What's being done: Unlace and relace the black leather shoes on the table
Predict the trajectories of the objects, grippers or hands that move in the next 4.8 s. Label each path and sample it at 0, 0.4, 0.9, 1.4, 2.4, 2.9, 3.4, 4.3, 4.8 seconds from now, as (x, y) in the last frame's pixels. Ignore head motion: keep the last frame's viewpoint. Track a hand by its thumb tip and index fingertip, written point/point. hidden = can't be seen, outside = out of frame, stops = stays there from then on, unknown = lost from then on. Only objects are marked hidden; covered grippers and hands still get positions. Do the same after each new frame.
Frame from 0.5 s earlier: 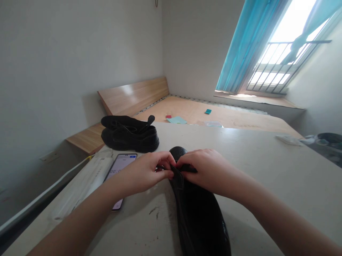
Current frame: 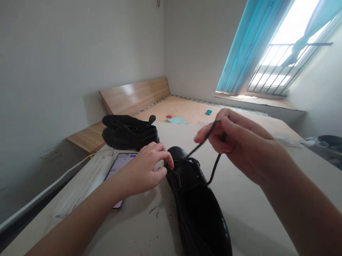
glossy black leather shoe: (198, 202) (198, 202) (198, 202) (200, 203) (207, 204) (205, 202) (201, 200) (196, 197) (196, 197)
black shoelace: (195, 151) (212, 164) (211, 152) (215, 147) (211, 140) (220, 150) (231, 155) (192, 161) (192, 160)
left hand: (162, 169)/(171, 170) (180, 163)/(178, 168) (187, 158)/(183, 167) unknown
right hand: (216, 118)/(221, 131) (262, 102)/(266, 126) (239, 104)/(241, 117) (223, 92)/(227, 108) (250, 86)/(282, 98) unknown

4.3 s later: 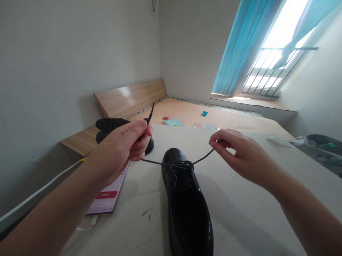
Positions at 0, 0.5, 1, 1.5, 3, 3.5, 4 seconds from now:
black shoelace: (180, 164) (182, 163) (181, 164) (177, 164) (183, 165) (182, 165) (173, 167)
left hand: (149, 123)/(148, 138) (155, 155)/(149, 168) (165, 172)/(159, 183) (163, 173)/(155, 183) (171, 175)/(167, 179) (180, 188)/(165, 185) (179, 190)/(166, 186)
right hand: (214, 140)/(214, 145) (218, 153)/(217, 157) (201, 175)/(198, 178) (197, 172)/(189, 171) (199, 176)/(196, 180) (200, 167)/(194, 168) (181, 175)/(178, 175)

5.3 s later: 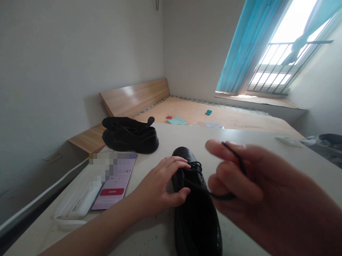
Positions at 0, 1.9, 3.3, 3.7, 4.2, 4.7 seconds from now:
black shoelace: (203, 186) (195, 161) (196, 160) (192, 167) (198, 169) (198, 171)
right hand: (225, 137)/(236, 163) (203, 208)/(210, 231) (193, 155)/(194, 159) (222, 138)/(230, 155) (206, 172)/(208, 174) (212, 175)/(228, 185)

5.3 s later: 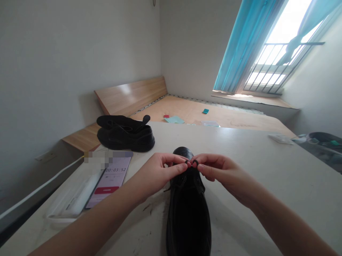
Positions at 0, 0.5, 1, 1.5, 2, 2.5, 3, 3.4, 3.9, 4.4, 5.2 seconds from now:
black shoelace: (191, 166) (192, 166) (193, 165) (193, 167) (190, 167) (190, 171) (193, 171) (194, 173) (191, 173) (190, 168) (192, 165)
left hand: (191, 166)/(190, 168) (190, 161)/(192, 163) (192, 163)/(191, 159) (192, 168)/(195, 165) (194, 164)/(193, 167) (190, 170)/(193, 167) (187, 172)/(194, 173) (185, 172)/(190, 173) (188, 173)/(190, 169) (179, 170)/(178, 172) (178, 170)/(175, 174)
right hand: (195, 166)/(193, 169) (194, 168)/(191, 167) (194, 169)/(191, 170) (195, 166)/(194, 164) (195, 172)/(192, 174) (196, 173)/(193, 176) (191, 170)/(190, 174) (193, 167)/(190, 173) (192, 169)/(194, 176) (208, 155)/(204, 157) (203, 156)/(205, 164)

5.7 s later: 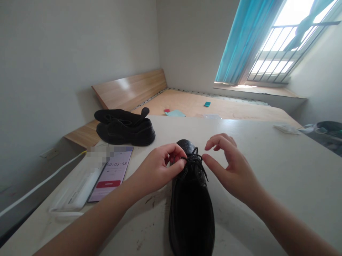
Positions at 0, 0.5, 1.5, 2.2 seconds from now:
black shoelace: (194, 159) (192, 160) (188, 163) (190, 159)
left hand: (184, 162)/(185, 163) (185, 162)/(184, 164) (182, 167)/(182, 167) (182, 170)/(175, 171)
right hand: (203, 156)/(205, 153) (194, 171)/(195, 170) (189, 157)/(185, 159) (197, 149)/(201, 159)

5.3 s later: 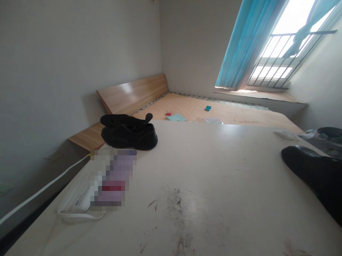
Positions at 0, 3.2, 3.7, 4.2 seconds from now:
matte black shoe with heel tab: (129, 133) (129, 133) (202, 180) (201, 175)

